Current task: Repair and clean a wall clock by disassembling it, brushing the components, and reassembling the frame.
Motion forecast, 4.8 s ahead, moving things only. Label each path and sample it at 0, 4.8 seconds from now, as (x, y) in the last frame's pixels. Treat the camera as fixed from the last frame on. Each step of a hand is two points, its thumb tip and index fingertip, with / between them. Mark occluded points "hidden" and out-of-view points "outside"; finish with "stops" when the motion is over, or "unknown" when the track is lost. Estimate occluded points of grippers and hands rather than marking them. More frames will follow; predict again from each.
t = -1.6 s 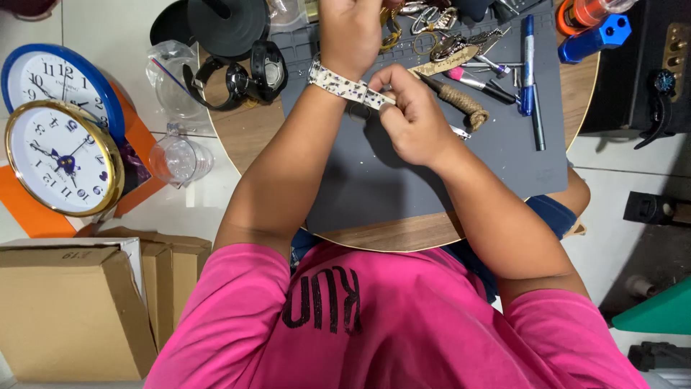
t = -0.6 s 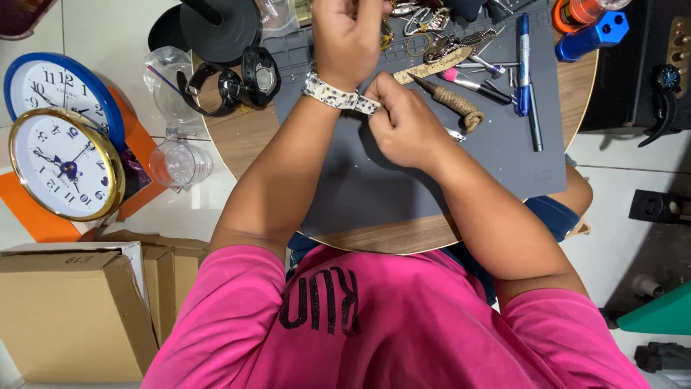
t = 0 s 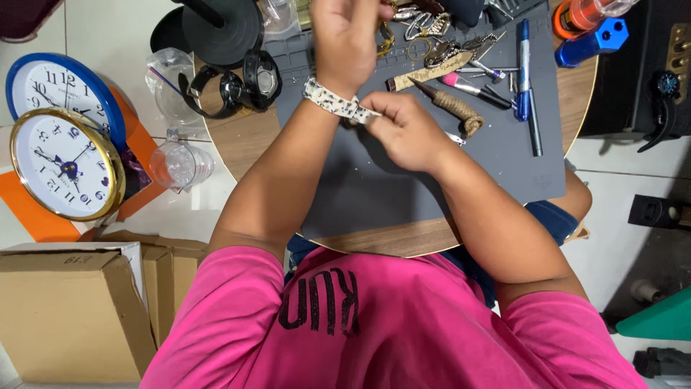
right hand: (364, 117)/(360, 123) (342, 116)/(351, 103)

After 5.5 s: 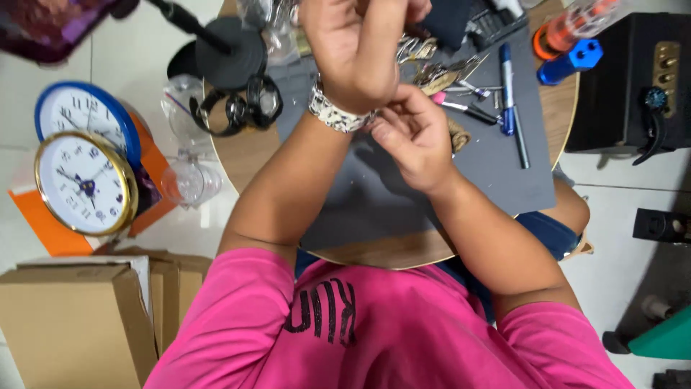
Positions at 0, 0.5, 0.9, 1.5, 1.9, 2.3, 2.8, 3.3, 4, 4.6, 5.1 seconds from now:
left hand: outside/(418, 5) outside outside outside outside outside outside outside outside outside/(460, 5) (460, 171)/(457, 167)
right hand: (377, 127)/(379, 97) (402, 109)/(419, 87) (398, 108)/(412, 83) (392, 122)/(405, 77) (397, 127)/(408, 77) (398, 129)/(419, 63) (408, 110)/(412, 68) (400, 108)/(407, 93) (408, 103)/(411, 105) (447, 65)/(448, 69) (397, 207)/(393, 128)

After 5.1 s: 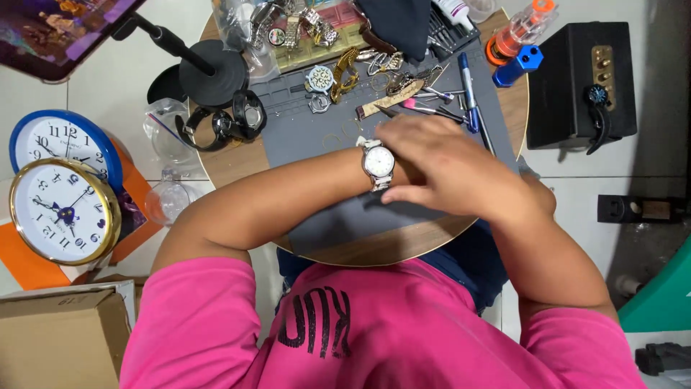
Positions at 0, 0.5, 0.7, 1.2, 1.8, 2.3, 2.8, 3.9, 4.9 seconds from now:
gold-rimmed wall clock: (64, 212) (64, 212) (64, 212) (64, 212) (59, 224) (63, 221) (73, 211) (56, 228) outside
left hand: (438, 169)/(435, 166) (433, 175)/(429, 169) (439, 191)/(435, 183) (382, 204)/(377, 192) (106, 224)/(124, 218) (108, 195)/(127, 186) (98, 164)/(116, 157) (107, 223)/(111, 217) outside
right hand: (385, 201)/(376, 129) (362, 210)/(355, 161) (352, 210)/(344, 162) (355, 218)/(349, 176) (409, 199)/(412, 180) (389, 215)/(385, 211) (384, 216)/(380, 215) (383, 212)/(380, 212) (368, 220)/(368, 218)

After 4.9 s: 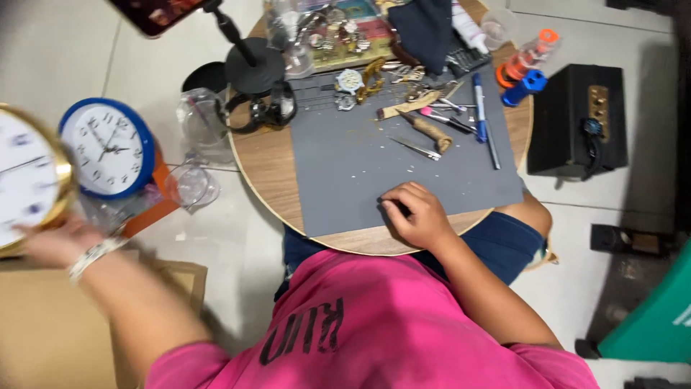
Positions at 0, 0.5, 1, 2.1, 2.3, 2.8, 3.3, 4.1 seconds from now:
gold-rimmed wall clock: (13, 178) (83, 225) (175, 286) (239, 268) (225, 268) (233, 267) (262, 264) (420, 197)
metal tweezers: (417, 149) (417, 149) (417, 123) (393, 184) (387, 144) (397, 165) (345, 154) (433, 67)
right hand: (384, 202)/(383, 201) (417, 178)/(416, 167) (431, 135)/(439, 130) (410, 178)/(411, 184) (406, 140)/(405, 141) (419, 157)/(420, 163) (361, 155)/(360, 164) (458, 75)/(467, 64)

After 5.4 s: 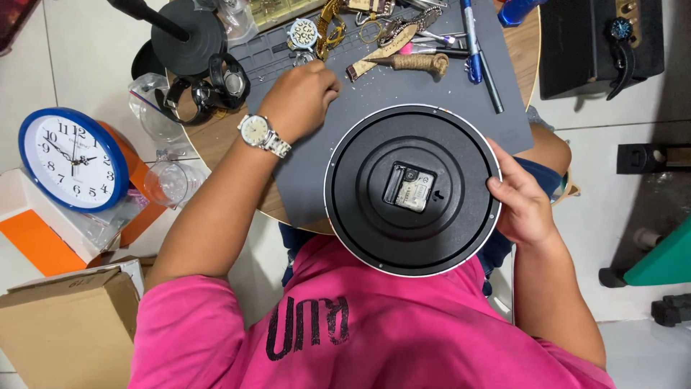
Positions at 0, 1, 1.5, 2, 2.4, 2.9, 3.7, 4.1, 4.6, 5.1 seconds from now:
gold-rimmed wall clock: (412, 190) (394, 176) (374, 158) (373, 155) (370, 155) (367, 144) stops
black precision screwdriver: (490, 83) (490, 83) (490, 83) (490, 83) (490, 83) (490, 83) (485, 81) (476, 66) (497, 65) (502, 75)
left hand: (332, 95)/(332, 95) (284, 17)/(276, 32) unknown
right hand: (491, 184)/(485, 142) (471, 175)/(467, 132) (442, 155)/(450, 117) (430, 144)/(449, 110) (427, 141)/(443, 115) (422, 123)/(434, 95) (488, 102)/(494, 79) (485, 70)/(478, 38) (503, 90)/(506, 70) (509, 97)/(510, 90)

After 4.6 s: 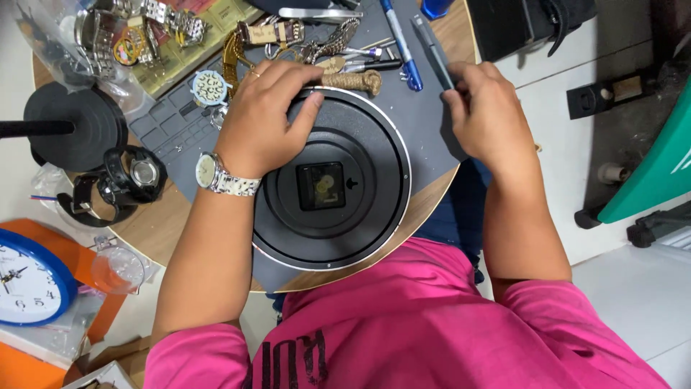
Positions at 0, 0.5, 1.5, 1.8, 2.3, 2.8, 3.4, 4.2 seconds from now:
black precision screwdriver: (436, 59) (445, 72) (448, 72) (436, 76) (417, 95) (414, 91) (411, 92) (438, 59)
twine-wrapped awl: (348, 81) (347, 84) outside (217, 11) stops
left hand: (317, 96)/(320, 74) (322, 100)/(326, 78) outside outside (402, 79)/(398, 72) (391, 72)/(389, 60) (390, 61)/(381, 69) (399, 31)/(392, 36)
right hand: (450, 97)/(448, 74) (459, 107)/(458, 99) (459, 104)/(454, 92) (451, 104)/(449, 94) (436, 114)/(432, 101) (439, 108)/(432, 97) (439, 107)/(434, 98) (454, 70)/(455, 72)

